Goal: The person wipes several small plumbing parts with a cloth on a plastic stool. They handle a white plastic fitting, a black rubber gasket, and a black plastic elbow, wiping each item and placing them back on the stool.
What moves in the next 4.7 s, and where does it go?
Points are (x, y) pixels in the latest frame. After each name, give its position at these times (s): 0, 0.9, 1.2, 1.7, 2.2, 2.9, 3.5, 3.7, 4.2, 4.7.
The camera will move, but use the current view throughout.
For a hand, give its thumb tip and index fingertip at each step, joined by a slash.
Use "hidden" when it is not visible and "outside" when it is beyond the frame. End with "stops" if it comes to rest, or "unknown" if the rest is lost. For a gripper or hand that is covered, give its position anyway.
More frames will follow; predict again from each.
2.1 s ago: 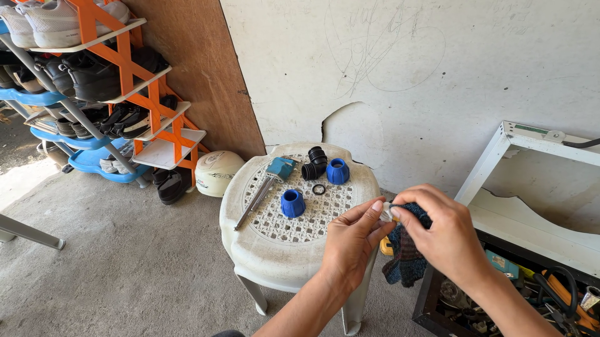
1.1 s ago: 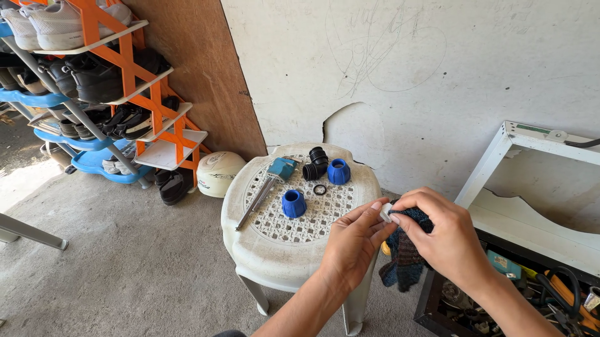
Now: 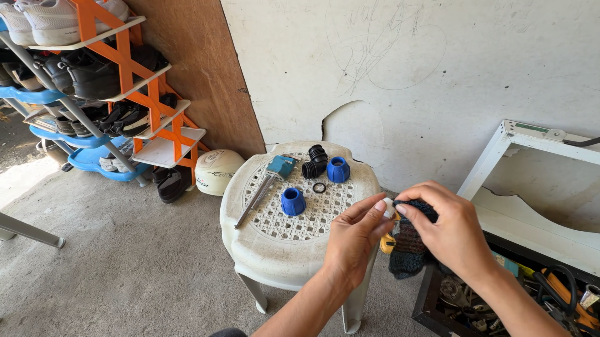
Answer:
small white plastic ring fitting: (388, 208) (384, 212) (386, 213) (388, 215) (390, 214) (394, 214) (397, 213) stops
dark striped knitted cloth: (411, 243) (405, 251) (407, 252) (405, 250) (407, 249) (418, 246) (416, 245) (416, 246) (420, 247) (424, 250)
left hand: (380, 206)/(384, 198) (375, 208)/(381, 201) (375, 207)/(383, 203) (378, 209)/(384, 205) (383, 209)/(388, 201) (403, 219)/(396, 208) (408, 226)/(400, 199) (408, 226)/(399, 199) (410, 228)/(402, 203) (410, 230)/(404, 201)
right hand: (399, 211)/(399, 201) (392, 216)/(391, 211) (393, 219)/(390, 212) (401, 216)/(396, 208) (398, 215)/(396, 208) (407, 213)/(404, 204) (409, 212)/(403, 203) (408, 213)/(406, 204) (414, 215)/(413, 206) (414, 221)/(411, 211)

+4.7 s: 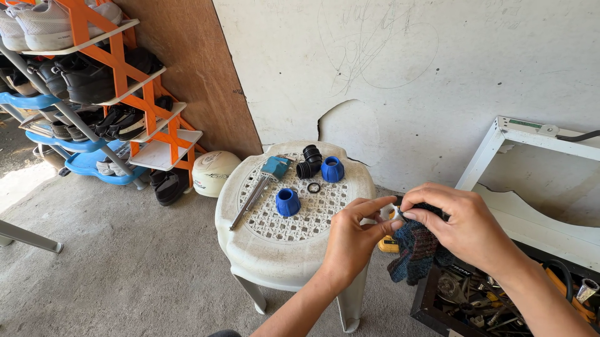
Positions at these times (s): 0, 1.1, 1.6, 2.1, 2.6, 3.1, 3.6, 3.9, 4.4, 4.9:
small white plastic ring fitting: (391, 213) (388, 210) (390, 213) (390, 211) (389, 212) (387, 200) (385, 204) stops
dark striped knitted cloth: (415, 247) (408, 239) (412, 243) (412, 243) (413, 244) (408, 244) (407, 243) (405, 243) stops
left hand: (402, 227)/(396, 198) (394, 221)/(391, 192) (395, 225)/(391, 199) (395, 223)/(391, 198) (394, 222)/(391, 196) (395, 215)/(392, 189) (393, 218)/(392, 190) (392, 217)/(390, 191) stops

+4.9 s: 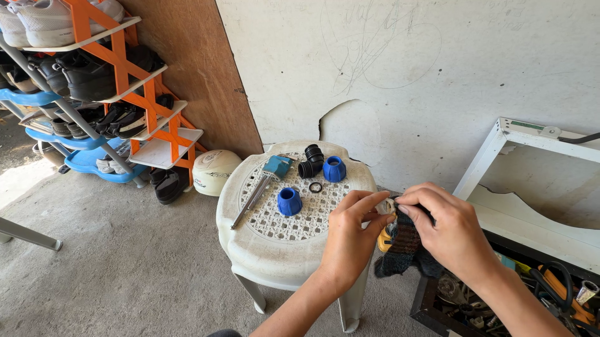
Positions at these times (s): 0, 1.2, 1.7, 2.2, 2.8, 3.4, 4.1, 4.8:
right hand: (401, 211)/(402, 205) (400, 206)/(401, 201) (399, 209)/(403, 204) (410, 201)/(407, 196) (401, 210)/(404, 205) (399, 212)/(402, 208) (415, 198)/(409, 196) (403, 208)/(402, 203)

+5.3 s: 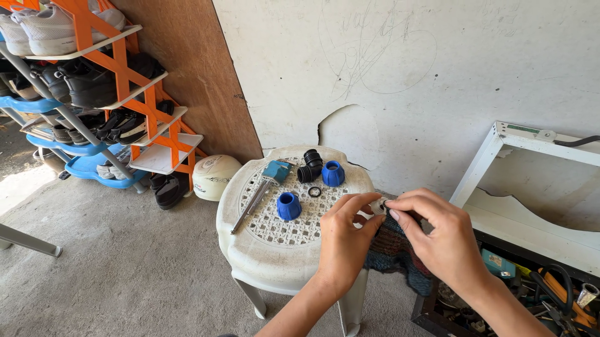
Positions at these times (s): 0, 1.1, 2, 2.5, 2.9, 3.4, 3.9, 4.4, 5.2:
small white plastic ring fitting: (379, 206) (390, 206) (391, 201) (386, 199) (381, 203) (382, 206) (381, 206) (385, 210) (387, 201)
dark striped knitted cloth: (395, 249) (402, 255) (411, 249) (398, 246) (402, 254) (399, 251) (398, 252) (401, 254) (407, 235)
left hand: (382, 218)/(379, 195) (387, 219)/(389, 194) (392, 216)/(384, 191) (389, 210)/(381, 188) (385, 217)/(381, 191) (384, 222)/(384, 194) (384, 220)/(382, 192) (386, 225)/(387, 194) (376, 203)/(390, 195)
right hand: (394, 213)/(390, 202) (412, 203)/(400, 198) (417, 204)/(405, 196) (401, 209)/(398, 199) (400, 207)/(396, 198) (399, 212)/(396, 202) (396, 213)/(394, 202) (398, 207)/(398, 199) (437, 186)/(430, 181)

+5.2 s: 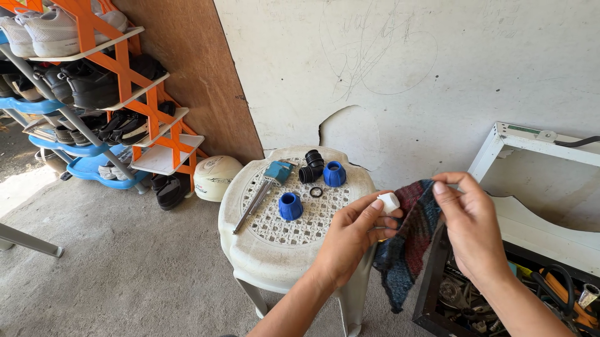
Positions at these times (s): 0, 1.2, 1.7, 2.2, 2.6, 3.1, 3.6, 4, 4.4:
small white plastic ring fitting: (388, 202) (383, 209) (372, 212) (386, 214) (382, 211) (380, 206) (374, 211) (381, 206) (379, 212)
dark striped knitted cloth: (408, 236) (387, 259) (380, 258) (388, 266) (390, 262) (391, 262) (389, 256) (402, 239) (386, 258)
left hand: (376, 204)/(391, 196) (381, 222)/(384, 188) (369, 201)/(380, 217) (388, 226)/(387, 199) (390, 223)/(383, 200) (383, 215)/(378, 194) (364, 200)/(377, 221) (382, 218)/(378, 197) (381, 225)/(382, 197)
right hand: (437, 188)/(430, 183) (396, 219)/(394, 182) (378, 235)/(392, 186) (403, 212)/(397, 195) (404, 215)/(396, 188) (398, 217)/(401, 179) (387, 228)/(389, 194) (409, 206)/(409, 184) (392, 214)/(385, 208)

